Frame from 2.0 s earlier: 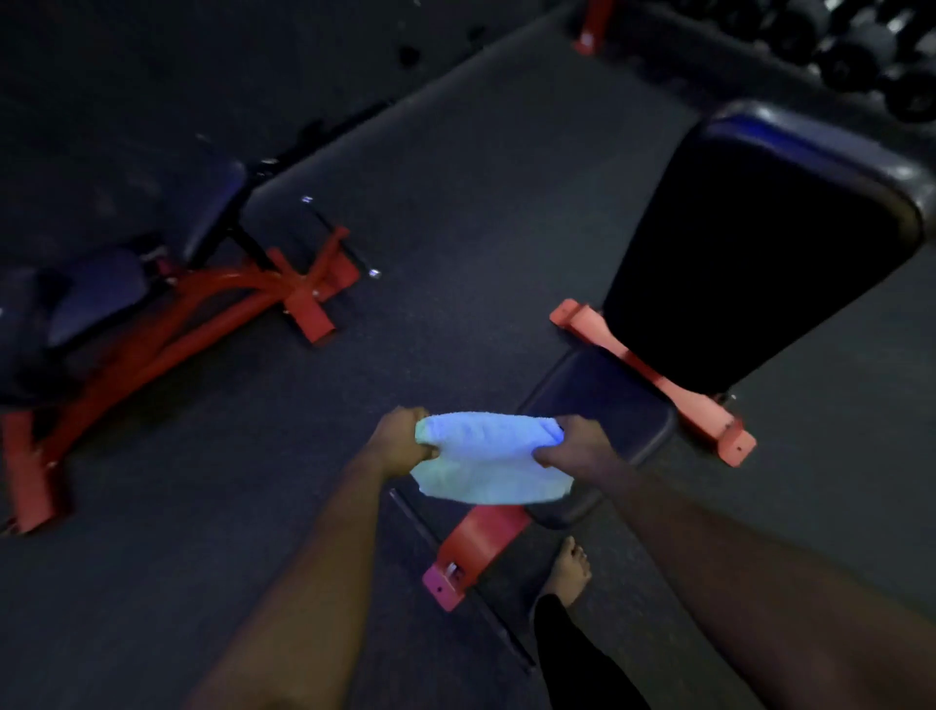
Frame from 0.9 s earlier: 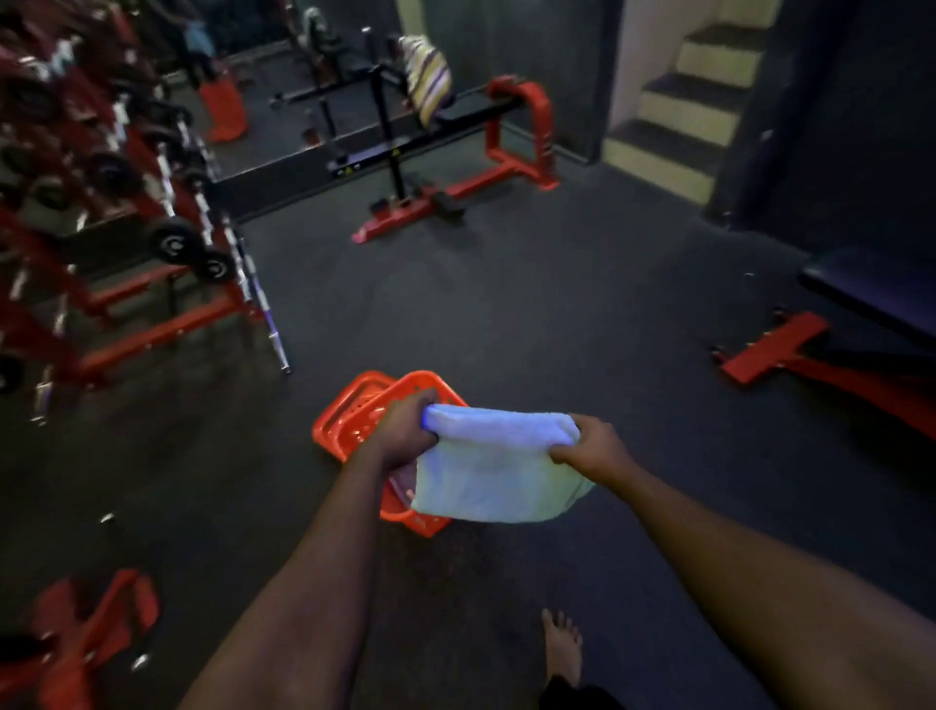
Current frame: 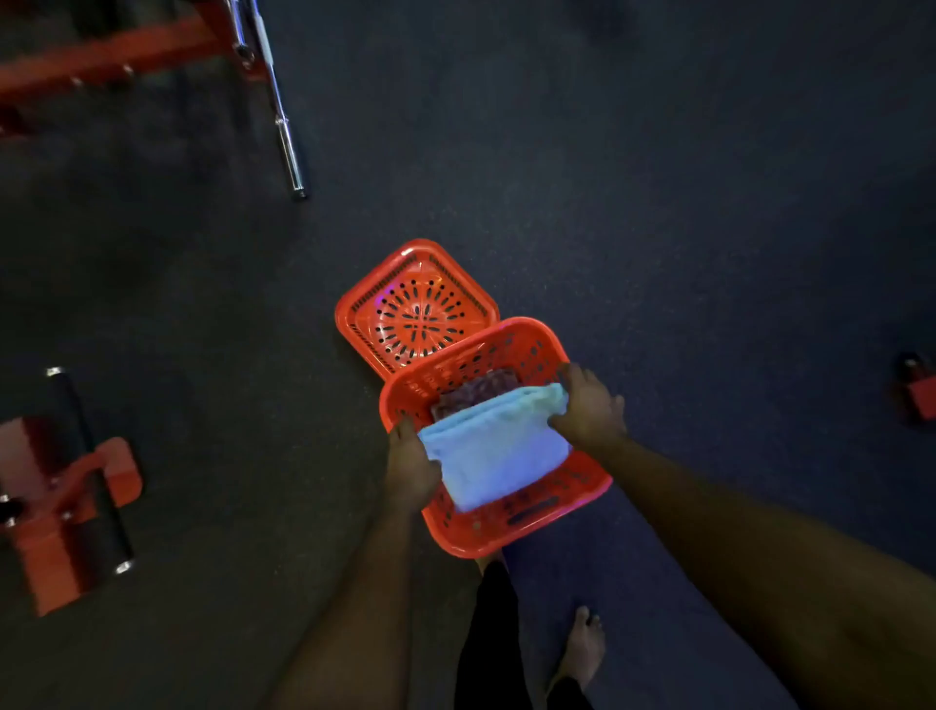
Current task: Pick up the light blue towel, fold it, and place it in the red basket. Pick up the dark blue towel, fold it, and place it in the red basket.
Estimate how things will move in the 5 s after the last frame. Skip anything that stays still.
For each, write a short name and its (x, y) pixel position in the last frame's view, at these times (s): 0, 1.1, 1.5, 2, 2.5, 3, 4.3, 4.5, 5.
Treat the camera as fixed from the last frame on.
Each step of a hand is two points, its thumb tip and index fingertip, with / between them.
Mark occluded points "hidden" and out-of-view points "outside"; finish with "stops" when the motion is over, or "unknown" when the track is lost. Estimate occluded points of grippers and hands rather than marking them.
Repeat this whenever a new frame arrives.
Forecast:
left hand: (434, 464)/(424, 438) outside outside outside outside outside unknown
right hand: (550, 421)/(564, 381) outside outside outside outside outside unknown

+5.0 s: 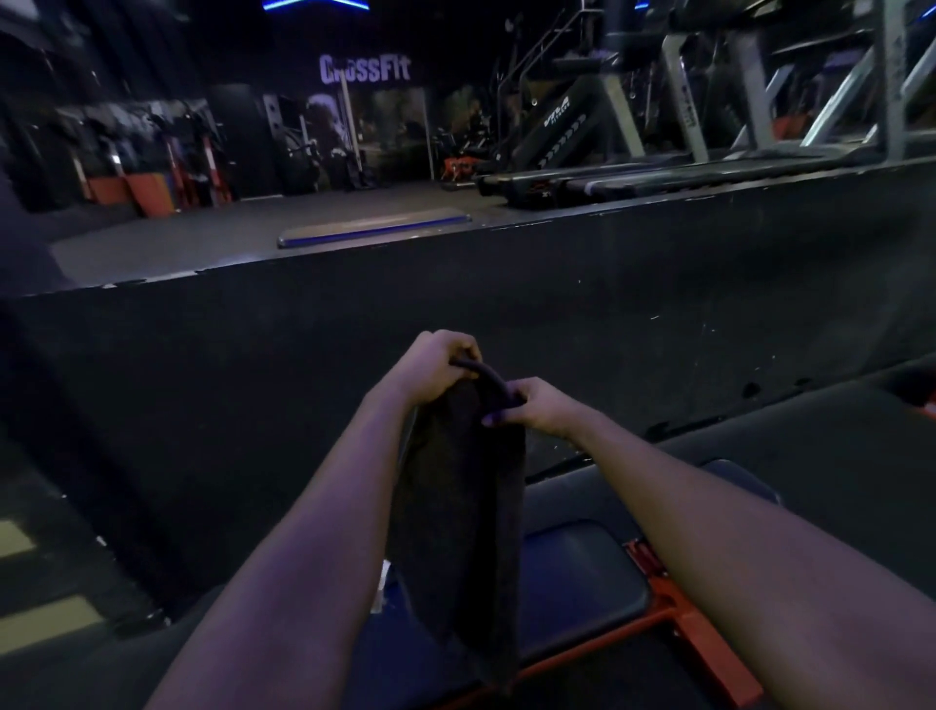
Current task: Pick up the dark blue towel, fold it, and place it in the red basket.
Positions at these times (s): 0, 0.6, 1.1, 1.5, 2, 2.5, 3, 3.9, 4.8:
dark blue towel: (461, 520) (412, 444) (444, 476) (453, 551) (454, 485) (495, 517) (477, 463) (497, 643) (409, 534)
left hand: (470, 369)/(478, 368) (245, 325)/(243, 323) (275, 372)/(267, 374) (435, 389)/(423, 400) (433, 382)/(440, 362) (406, 450)/(402, 437) (417, 439)/(421, 432) (454, 586)/(419, 585) (365, 526)/(356, 523)
right hand: (486, 425)/(482, 411) (538, 426)/(536, 427) (557, 351)/(560, 359) (447, 399)/(454, 401) (452, 398)/(454, 392) (518, 371)/(512, 370) (547, 434)/(538, 431) (521, 574)/(542, 570) (437, 485)/(445, 482)

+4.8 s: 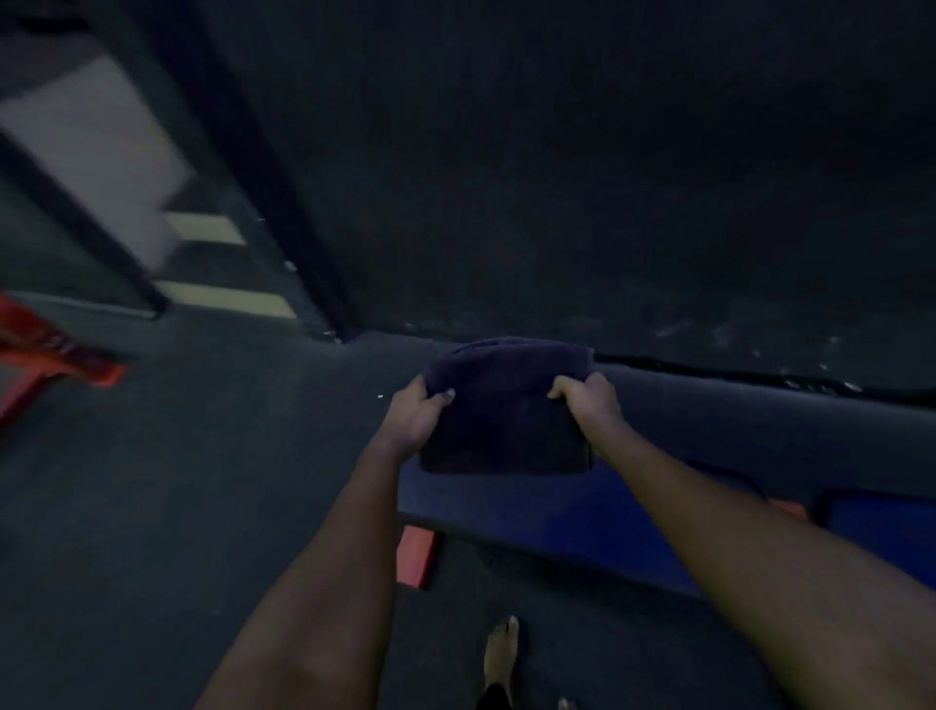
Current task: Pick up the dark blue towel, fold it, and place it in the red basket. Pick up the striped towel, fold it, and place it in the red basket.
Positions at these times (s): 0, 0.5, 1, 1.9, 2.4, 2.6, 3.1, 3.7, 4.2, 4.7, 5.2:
dark blue towel: (507, 408) outside hidden outside outside outside outside hidden hidden hidden hidden
left hand: (449, 395)/(446, 382) outside unknown
right hand: (552, 390)/(564, 391) outside unknown

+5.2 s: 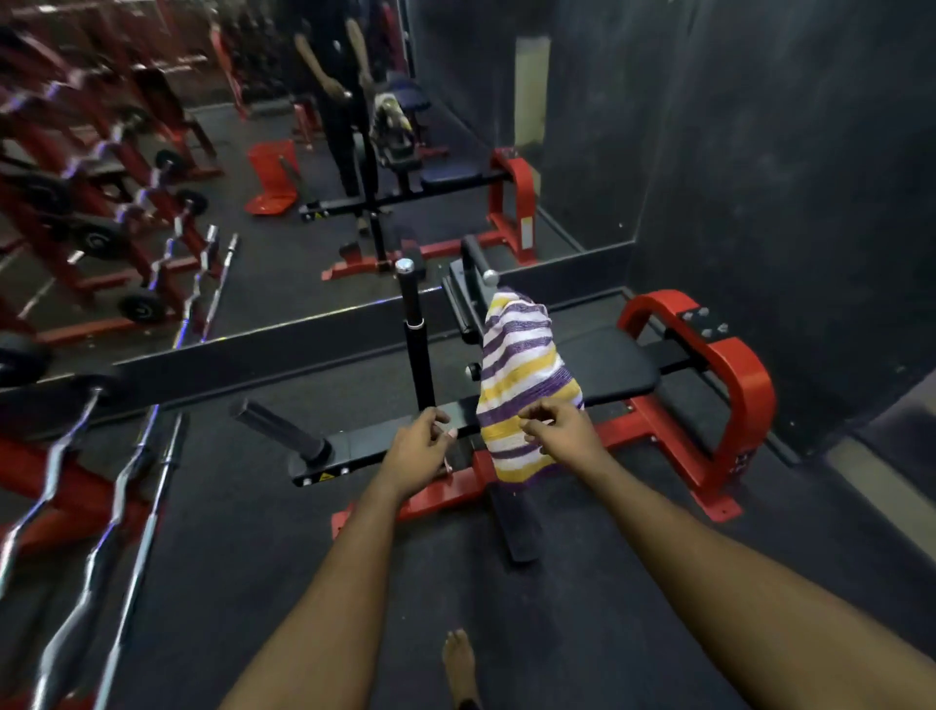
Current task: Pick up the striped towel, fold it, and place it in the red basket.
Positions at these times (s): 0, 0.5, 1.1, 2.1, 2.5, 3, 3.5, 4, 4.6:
purple, yellow and white striped towel: (524, 381) (527, 385) (523, 392) (643, 558) (549, 495) (688, 588) (589, 552) (547, 500) (545, 501)
left hand: (452, 431)/(450, 427) (491, 421)/(483, 415) (505, 378)/(502, 387) (588, 432)/(602, 441) (516, 288)/(507, 298) (691, 465)/(662, 444) (722, 397)/(683, 383) (626, 361)/(583, 358) (619, 310)/(560, 331)
right hand: (525, 426)/(523, 424) (511, 416)/(512, 390) (486, 431)/(518, 414) (727, 450)/(714, 452) (733, 401)/(728, 396) (738, 294)/(735, 310) (733, 476)/(765, 451) (685, 421)/(689, 393) (687, 410)/(672, 391)

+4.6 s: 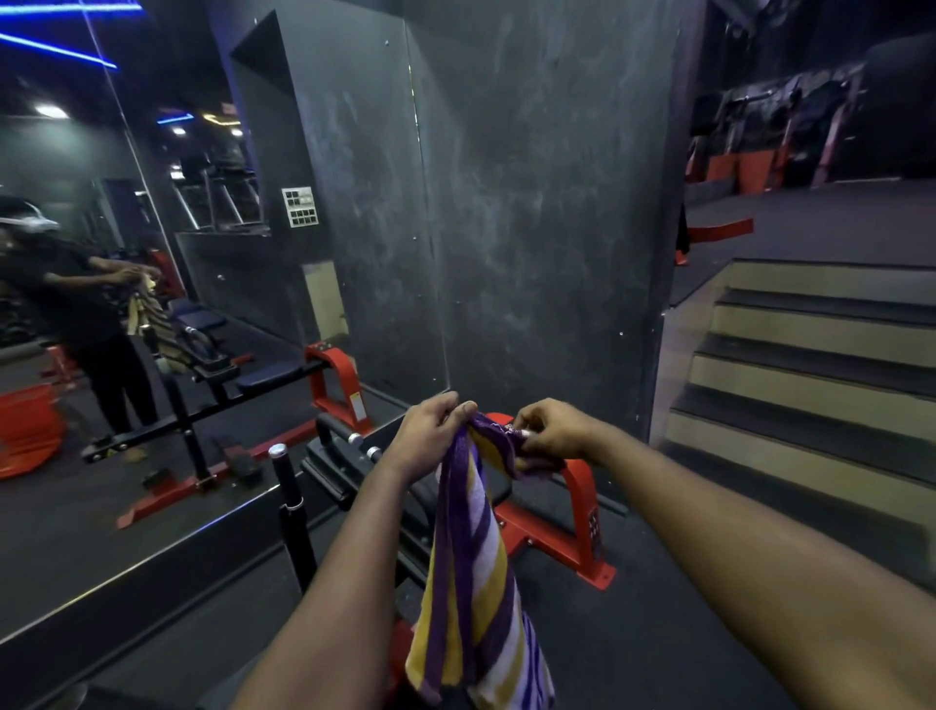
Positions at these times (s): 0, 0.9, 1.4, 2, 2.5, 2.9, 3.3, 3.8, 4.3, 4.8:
purple, yellow and white striped towel: (474, 571) (524, 490) (525, 527) (586, 523) (560, 515) (538, 483) (536, 536) (515, 586) (502, 573) (556, 544)
left hand: (471, 403)/(444, 427) (455, 492)/(464, 486) (496, 467)/(505, 448) (518, 474)/(519, 473) (438, 468)/(445, 471) (389, 442)/(397, 450) (422, 434)/(390, 453) (481, 438)/(481, 429) (462, 457)/(473, 457) (453, 520)/(447, 509)
right hand: (528, 451)/(516, 443) (577, 326)/(574, 322) (528, 386)/(523, 390) (596, 365)/(594, 376) (696, 375)/(687, 381) (725, 364)/(716, 366) (675, 406)/(688, 411) (525, 455)/(511, 451) (510, 454)/(504, 455) (580, 382)/(572, 385)

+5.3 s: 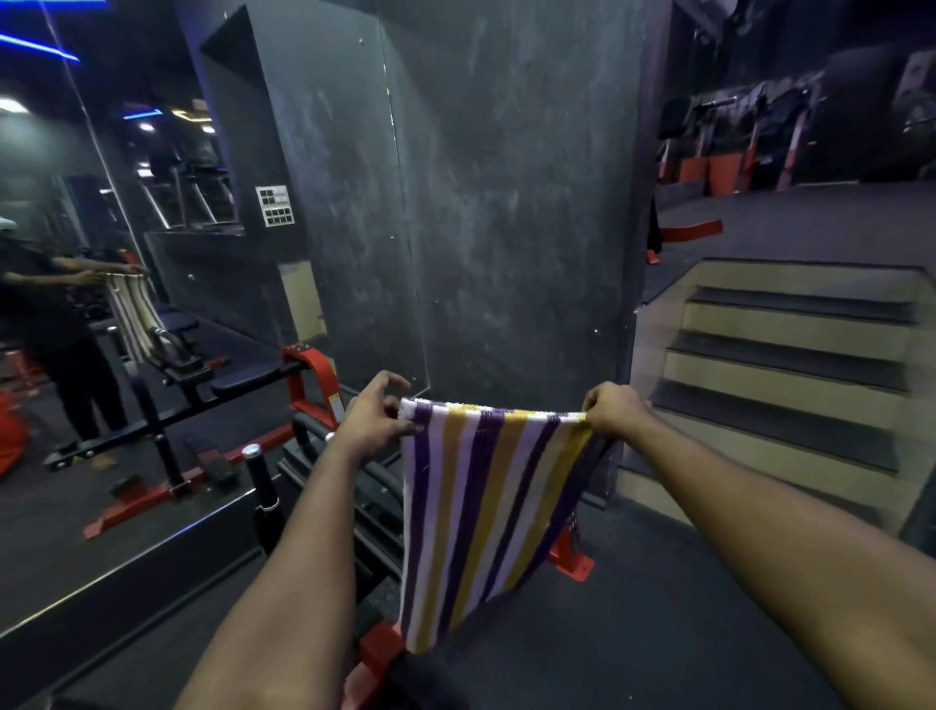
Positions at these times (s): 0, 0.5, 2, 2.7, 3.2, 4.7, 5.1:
purple, yellow and white striped towel: (483, 505) (450, 503) (498, 483) (485, 529) (473, 506) hidden hidden
left hand: (418, 434)/(407, 394) (449, 424)/(445, 402) (341, 466)/(348, 462) (418, 412)/(417, 420) (431, 425)/(439, 405) unknown
right hand: (590, 422)/(586, 423) (471, 355)/(466, 358) (677, 390)/(676, 380) (507, 412)/(511, 420) (476, 428)/(472, 422) unknown

